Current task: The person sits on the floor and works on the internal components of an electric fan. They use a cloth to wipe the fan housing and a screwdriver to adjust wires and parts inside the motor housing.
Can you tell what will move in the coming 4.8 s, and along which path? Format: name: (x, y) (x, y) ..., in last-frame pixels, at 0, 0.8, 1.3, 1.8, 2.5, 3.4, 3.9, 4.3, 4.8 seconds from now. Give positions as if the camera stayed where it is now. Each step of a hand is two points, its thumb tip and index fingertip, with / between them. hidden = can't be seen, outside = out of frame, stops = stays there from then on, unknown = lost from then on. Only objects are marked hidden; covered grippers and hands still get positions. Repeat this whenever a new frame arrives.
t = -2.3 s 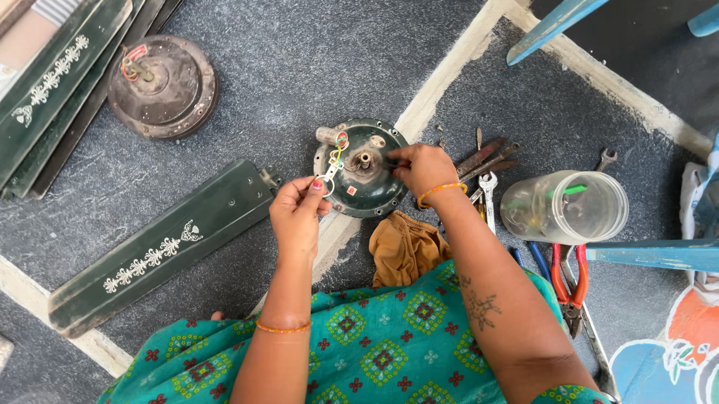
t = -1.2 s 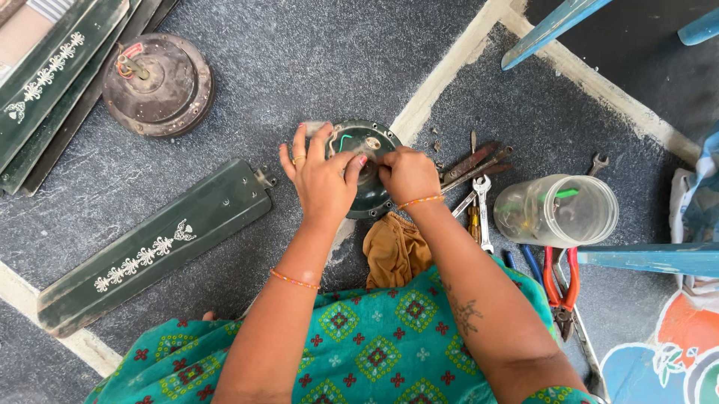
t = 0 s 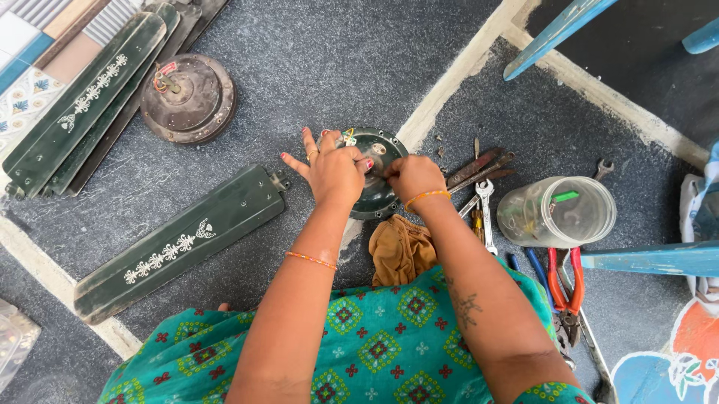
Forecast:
right hand: (389, 181)/(385, 175) (396, 174)/(391, 169) (394, 173)/(391, 166) (391, 165)/(388, 162) (396, 173)/(392, 170) (398, 173)/(394, 169) (398, 167)/(394, 165) stops

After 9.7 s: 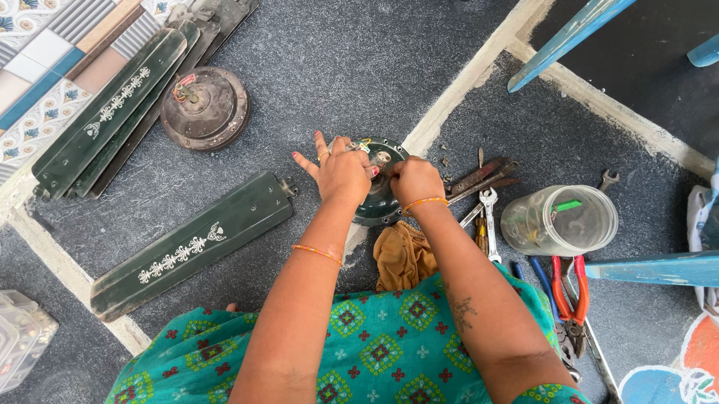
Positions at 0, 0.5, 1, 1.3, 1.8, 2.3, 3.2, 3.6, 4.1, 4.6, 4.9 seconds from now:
small thin screwdriver: (389, 173) (385, 171) (389, 168) (391, 168) (389, 169) (394, 167) (395, 168) (397, 177) (396, 189) stops
capacitor with wires and white connector: (358, 146) (362, 147) (361, 147) (361, 148) (361, 147) (362, 147) (363, 145) (338, 151) stops
left hand: (375, 174)/(369, 176) (375, 174)/(371, 173) (377, 174)/(370, 176) (376, 174)/(370, 175) (377, 172)/(370, 174) (379, 173)/(372, 176) (376, 172)/(371, 173) (361, 222)/(332, 199) (377, 227)/(333, 190) (379, 226)/(338, 188) (381, 227)/(339, 188)
right hand: (394, 180)/(388, 176) (391, 174)/(386, 173) (396, 169)/(390, 167) (398, 172)/(396, 171) (394, 173)/(390, 170) (400, 171)/(397, 169) (403, 174)/(398, 170) (403, 182)/(401, 175) (402, 191)/(399, 186) stops

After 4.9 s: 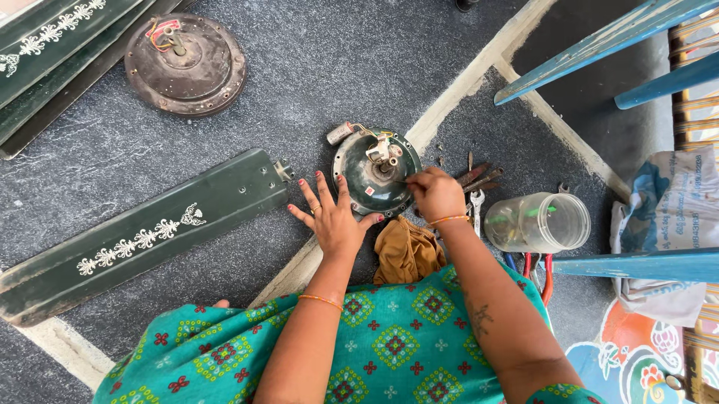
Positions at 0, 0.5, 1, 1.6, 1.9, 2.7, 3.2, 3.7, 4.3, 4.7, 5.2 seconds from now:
mustard yellow cloth: (408, 250) (408, 250) (408, 250) (408, 250) (408, 250) (408, 250) (408, 250) (410, 252) (407, 235) (410, 208) (408, 179)
small thin screwdriver: (404, 182) (401, 192) (405, 191) (414, 187) (411, 187) (393, 190) (424, 186) hidden hidden hidden hidden
capacitor with wires and white connector: (357, 138) (357, 138) (357, 138) (357, 138) (357, 138) (357, 138) (357, 138) (357, 138) (357, 138) (362, 124) (359, 119)
left hand: (381, 218)/(340, 177) (383, 219)/(343, 177) (387, 218)/(347, 176) (388, 218)/(347, 178) (386, 217)/(345, 176) (385, 216)/(344, 175) (389, 215)/(348, 175) (383, 247)/(374, 242) (398, 190)/(391, 162) (375, 163)/(368, 139) (366, 157)/(360, 136)
right hand: (409, 187)/(407, 181) (409, 197)/(408, 192) (412, 194)/(410, 190) (414, 189)/(413, 185) (411, 190)/(409, 186) (394, 192)/(394, 191) (415, 182)/(416, 175) (424, 232)/(428, 228) (409, 187)/(422, 180) (412, 185)/(424, 166) (401, 140)/(415, 129)

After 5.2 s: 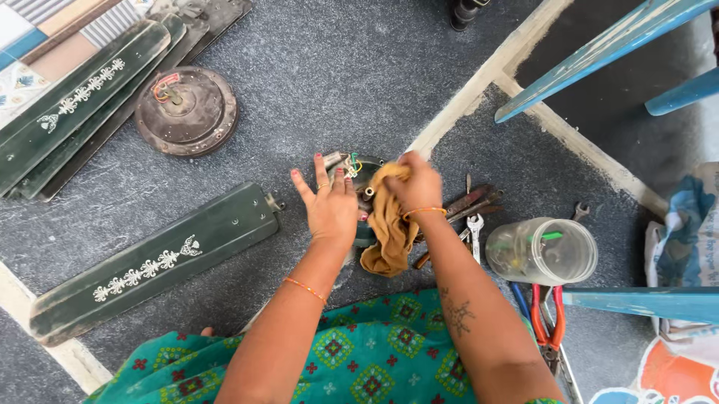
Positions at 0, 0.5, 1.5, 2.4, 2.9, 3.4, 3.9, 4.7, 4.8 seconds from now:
dark green fan motor housing: (362, 202) (363, 199) (365, 202) (363, 201) (359, 204) (363, 217) (353, 217) (368, 202) (370, 202)
mustard yellow cloth: (389, 221) (390, 214) (411, 214) (396, 151) (409, 178) (395, 265) (297, 234) (303, 228) (316, 216)
capacitor with wires and white connector: (340, 163) (342, 161) (339, 166) (341, 162) (330, 169) (334, 190) (321, 185) (408, 198) (411, 198)
left hand: (351, 198)/(345, 177) (357, 211)/(344, 180) (352, 204)/(342, 180) (347, 199)/(340, 177) (370, 236)/(352, 183) (391, 296)/(369, 227) (311, 228)/(293, 217) (305, 222)/(285, 202) (319, 207)/(307, 181)
right hand: (387, 179)/(402, 167) (386, 173)/(389, 160) (427, 185)/(432, 187) (399, 171)/(386, 156) (431, 161)/(433, 131) (419, 245)/(419, 233) (342, 203)/(348, 172) (421, 198)/(420, 196) (422, 200)/(419, 198)

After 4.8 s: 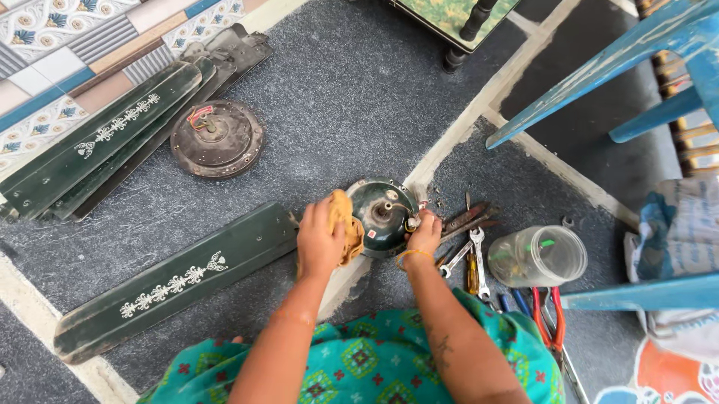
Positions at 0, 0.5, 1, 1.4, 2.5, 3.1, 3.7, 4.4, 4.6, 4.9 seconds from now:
mustard yellow cloth: (343, 226) (355, 207) (340, 206) (350, 234) (328, 219) (316, 222) (319, 254) (337, 263) (302, 258) (308, 257)
left hand: (340, 220)/(330, 197) (363, 208)/(375, 204) (357, 219)/(370, 204) (377, 243)/(383, 230) (348, 218)/(343, 213) (331, 230)/(333, 223) (345, 253)/(337, 223) (356, 270)/(357, 264) (317, 266)/(311, 241) (333, 253)/(322, 228)
right hand: (427, 212)/(423, 211) (423, 217)/(417, 215) (421, 218)/(414, 216) (418, 213)/(409, 211) (419, 213)/(411, 210) (411, 212)/(405, 211) (411, 216)/(404, 213) (406, 217)/(397, 215) stops

